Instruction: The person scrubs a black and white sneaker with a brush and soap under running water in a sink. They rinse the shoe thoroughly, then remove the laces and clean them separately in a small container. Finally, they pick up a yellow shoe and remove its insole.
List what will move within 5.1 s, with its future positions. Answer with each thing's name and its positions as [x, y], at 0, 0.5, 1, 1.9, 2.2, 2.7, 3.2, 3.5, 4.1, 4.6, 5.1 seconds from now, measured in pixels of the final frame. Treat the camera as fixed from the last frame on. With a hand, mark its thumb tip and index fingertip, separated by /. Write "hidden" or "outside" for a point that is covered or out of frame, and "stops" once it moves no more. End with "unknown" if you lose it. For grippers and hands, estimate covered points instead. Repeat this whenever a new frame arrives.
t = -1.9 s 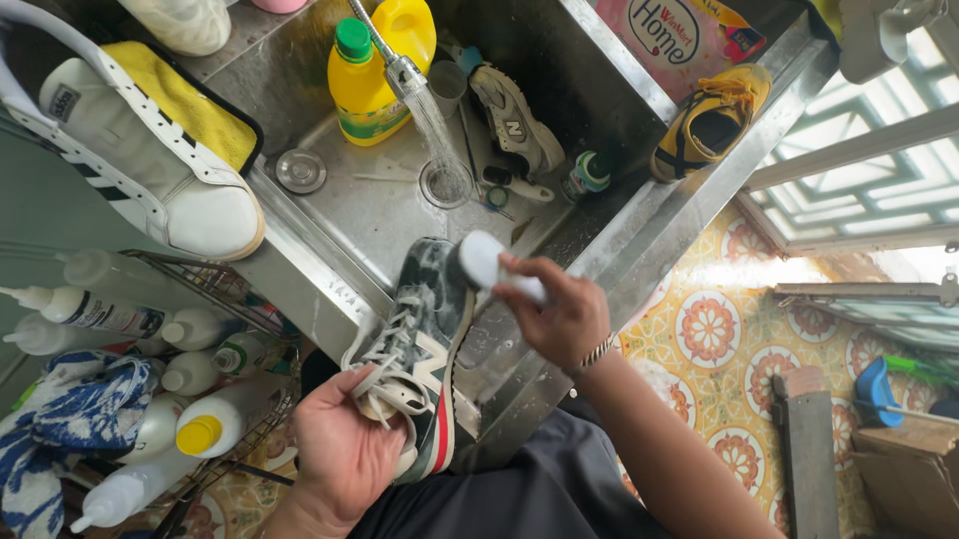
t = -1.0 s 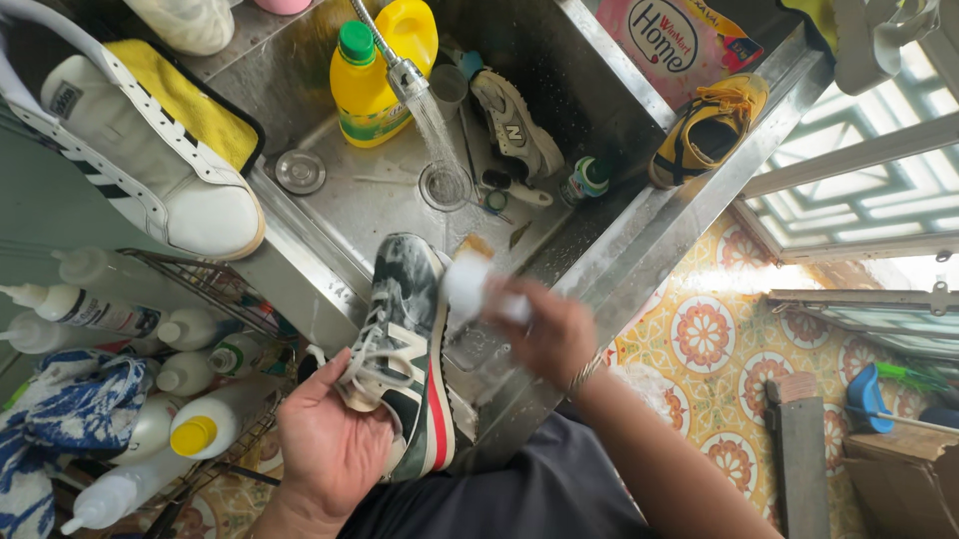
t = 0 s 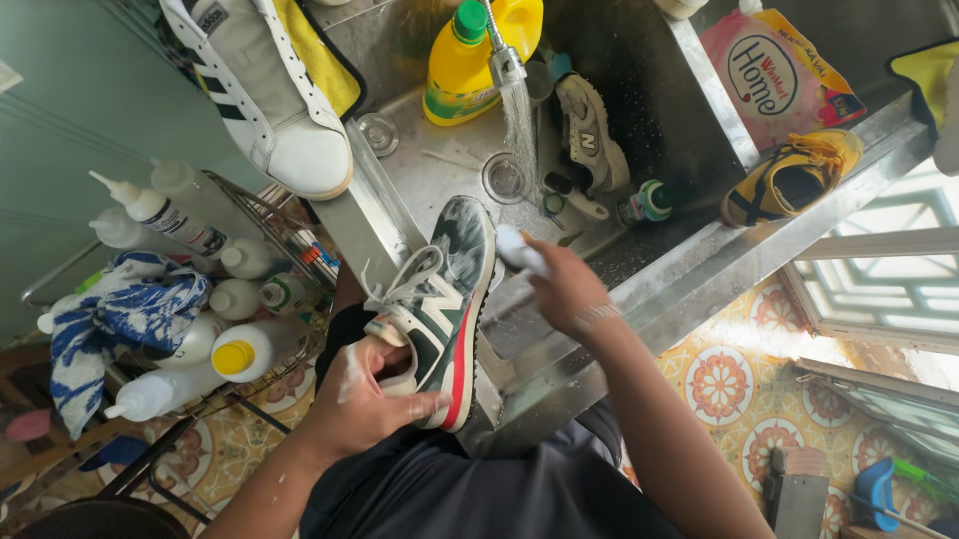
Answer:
black and white sneaker with red stripe: [442, 314] [524, 348] [524, 356] [527, 351] [529, 350] [540, 347] [535, 346] [534, 347] [531, 343] [518, 347] [530, 345]
white scrub brush: [518, 250] [537, 360] [573, 339] [565, 366] [553, 368] [512, 416] [551, 361] [546, 372] [525, 393] [574, 349] [515, 413]
left hand: [441, 400]/[442, 354] [512, 409]/[488, 344] [520, 417]/[496, 351] [520, 443]/[507, 336] [523, 444]/[517, 329] [534, 455]/[508, 387] [529, 452]/[501, 387] [525, 457]/[501, 396] [527, 445]/[501, 371] [519, 433]/[498, 345] [509, 468]/[502, 373]
right hand: [533, 280]/[530, 241] [548, 389]/[559, 359] [562, 376]/[572, 345] [562, 394]/[570, 368] [554, 395]/[562, 370] [543, 424]/[551, 396] [561, 382]/[573, 360] [553, 389]/[567, 363] [550, 409]/[559, 378] [563, 374]/[575, 352] [528, 433]/[535, 402]

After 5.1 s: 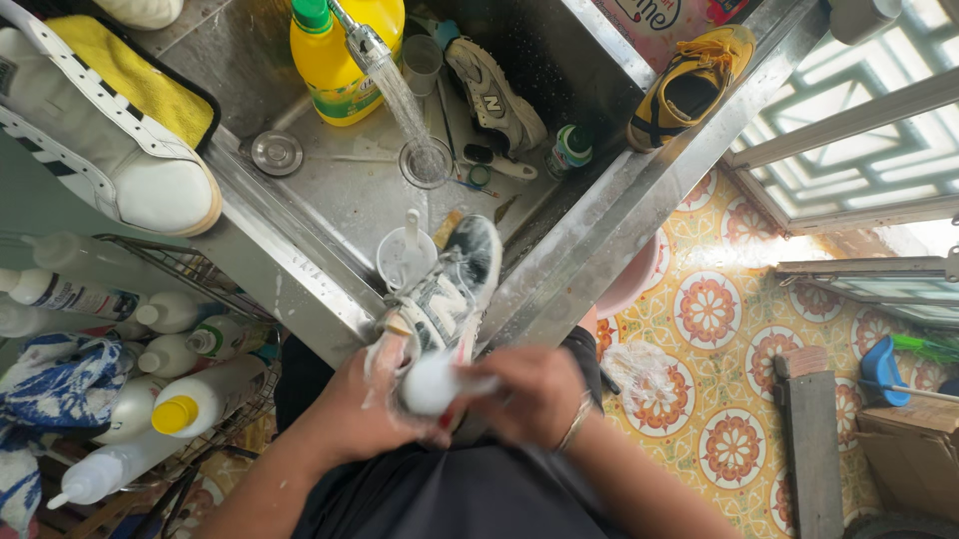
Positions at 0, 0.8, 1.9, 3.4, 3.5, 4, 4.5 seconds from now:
black and white sneaker with red stripe: [445, 311] [457, 281] [484, 296] [359, 313] [372, 308] [401, 318] [396, 323]
white scrub brush: [442, 383] [497, 367] [584, 335] [420, 328] [379, 372] [459, 317] [459, 329]
left hand: [445, 438]/[426, 346] [514, 363]/[476, 298] [518, 371]/[501, 303] [297, 360]/[320, 319] [295, 349]/[335, 312] [365, 361]/[385, 324] [355, 365]/[378, 330]
right hand: [460, 399]/[459, 367] [519, 371]/[533, 347] [567, 356]/[594, 329] [428, 340]/[436, 305] [414, 381]/[418, 344] [461, 336]/[470, 303] [457, 350]/[460, 314]

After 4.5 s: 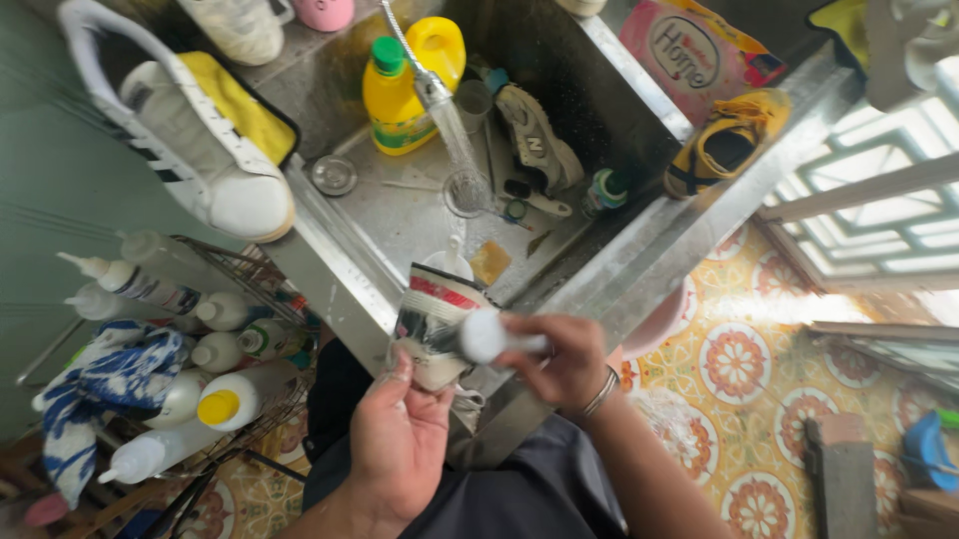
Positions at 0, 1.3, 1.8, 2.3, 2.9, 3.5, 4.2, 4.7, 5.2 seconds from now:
black and white sneaker with red stripe: [436, 326] [434, 293] [413, 322] [408, 338] [433, 333] [438, 320] [444, 324] [445, 324] [457, 322]
white scrub brush: [496, 337] [499, 239] [510, 245] [522, 252] [479, 367] [476, 373] [506, 330] [474, 363] [508, 360]
left hand: [396, 361]/[419, 331] [384, 353]/[410, 314] [385, 424]/[365, 401] [399, 360]/[375, 376] [456, 360]/[468, 344] [444, 332]/[460, 328] [418, 334]/[438, 314] [408, 332]/[454, 317] [389, 319]/[476, 310]
right hand: [492, 356]/[498, 322] [523, 280]/[505, 250] [438, 299]/[435, 288] [545, 282]/[549, 239] [495, 400]/[499, 362] [500, 402]/[507, 377] [514, 347]/[520, 323] [500, 386]/[498, 355] [532, 382]/[531, 354]

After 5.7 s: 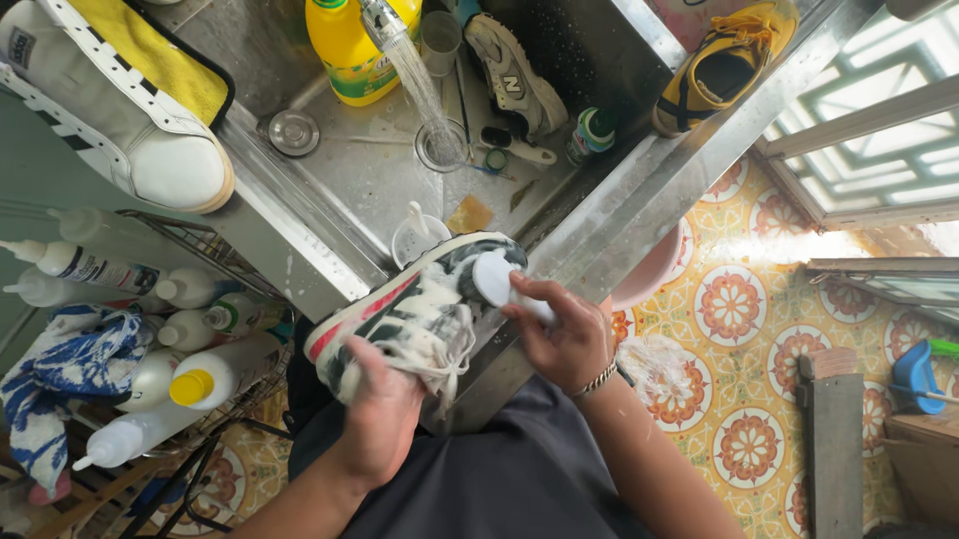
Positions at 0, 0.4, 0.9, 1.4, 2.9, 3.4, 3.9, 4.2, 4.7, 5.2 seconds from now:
black and white sneaker with red stripe: [412, 311] [416, 309] [420, 316] [413, 317] [411, 347] [407, 340] [439, 331] [461, 324] [447, 324] [437, 324]
white scrub brush: [506, 286] [437, 341] [549, 262] [467, 302] [519, 290] [498, 317] [524, 295] [529, 302] [557, 259] [514, 296]
left hand: [357, 341]/[434, 303] [464, 409]/[470, 345] [474, 416]/[469, 351] [492, 431]/[493, 359] [441, 439]/[449, 355] [433, 423]/[430, 365] [405, 363]/[430, 328] [410, 355]/[453, 328] [357, 321]/[423, 306] [355, 319]/[411, 301]
right hand: [508, 304]/[515, 277] [477, 371]/[469, 337] [547, 278]/[561, 267] [491, 327]/[488, 296] [521, 312]/[532, 293] [505, 350]/[514, 321] [532, 323]/[541, 301] [534, 331]/[552, 305] [554, 277]/[572, 256] [529, 323]/[533, 288]

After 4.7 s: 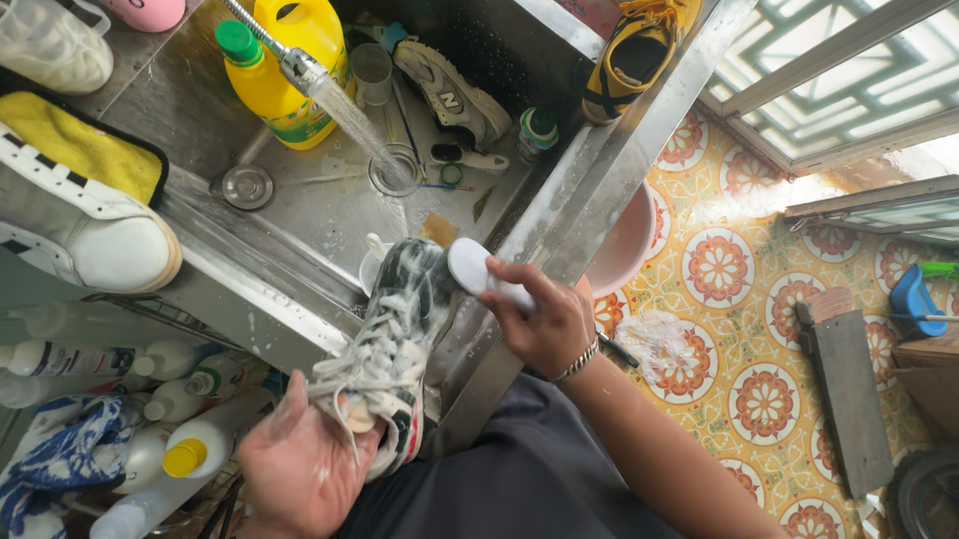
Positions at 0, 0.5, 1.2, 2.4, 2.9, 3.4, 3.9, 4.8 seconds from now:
black and white sneaker with red stripe: [387, 356] [380, 358] [389, 359] [357, 352] [359, 339] [386, 307] [317, 274] [272, 229]
white scrub brush: [484, 274] [446, 318] [481, 254] [412, 313] [413, 384] [458, 289] [386, 239] [422, 261]
left hand: [290, 372]/[363, 343] [293, 370]/[352, 340] [299, 360]/[350, 333] [258, 339]/[328, 306] [238, 361]/[371, 319] [346, 406]/[427, 359] [246, 293]/[345, 272] [222, 236]/[282, 206]
right hand: [486, 291]/[497, 268] [467, 341]/[461, 307] [485, 277]/[494, 246] [422, 331]/[423, 303] [432, 399]/[434, 370] [419, 389]/[412, 310] [387, 306]/[388, 241] [393, 282]/[393, 267]

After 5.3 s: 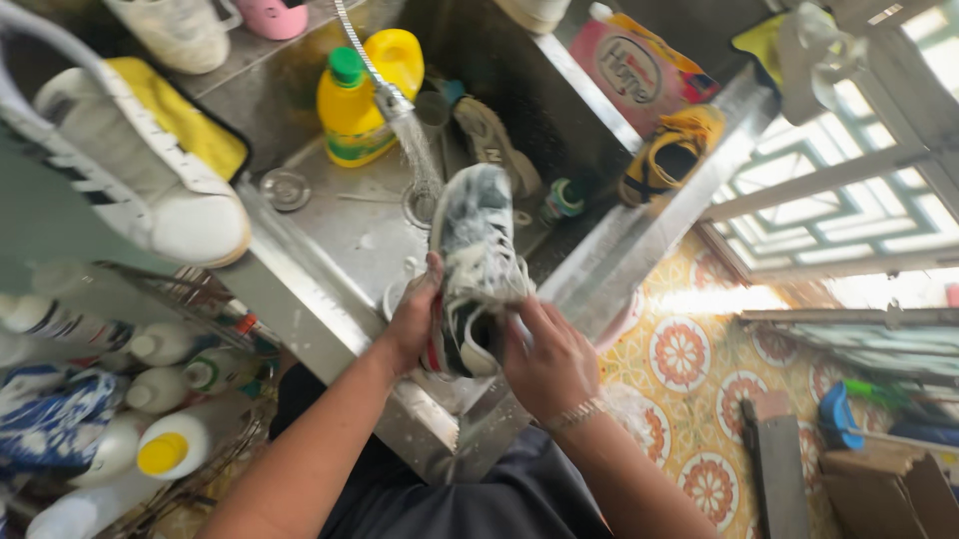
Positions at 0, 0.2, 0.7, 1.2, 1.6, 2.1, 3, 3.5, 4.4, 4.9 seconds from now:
black and white sneaker with red stripe: [477, 269] [478, 274] [495, 267] [506, 279] [513, 290] [510, 294] [514, 313] stops
white scrub brush: [512, 314] [519, 328] [515, 342] [544, 316] [539, 340] [534, 344] [511, 410] [499, 382] [518, 377] [523, 380]
left hand: [431, 248]/[483, 258] [439, 250]/[481, 266] [462, 253]/[489, 265] [490, 262]/[505, 273] [495, 264]/[508, 278] [494, 267]/[504, 292] [503, 308]/[498, 276] [498, 297]/[495, 285] [502, 281]/[494, 304] [498, 277]/[483, 303]
right hand: [506, 323]/[510, 308] [506, 323]/[510, 304] [526, 364]/[524, 350] [562, 337]/[565, 331] [555, 364]/[546, 351] [565, 353]/[562, 341] [537, 426]/[539, 421] [516, 404]/[513, 410] [533, 398]/[527, 380] [539, 412]/[541, 397]

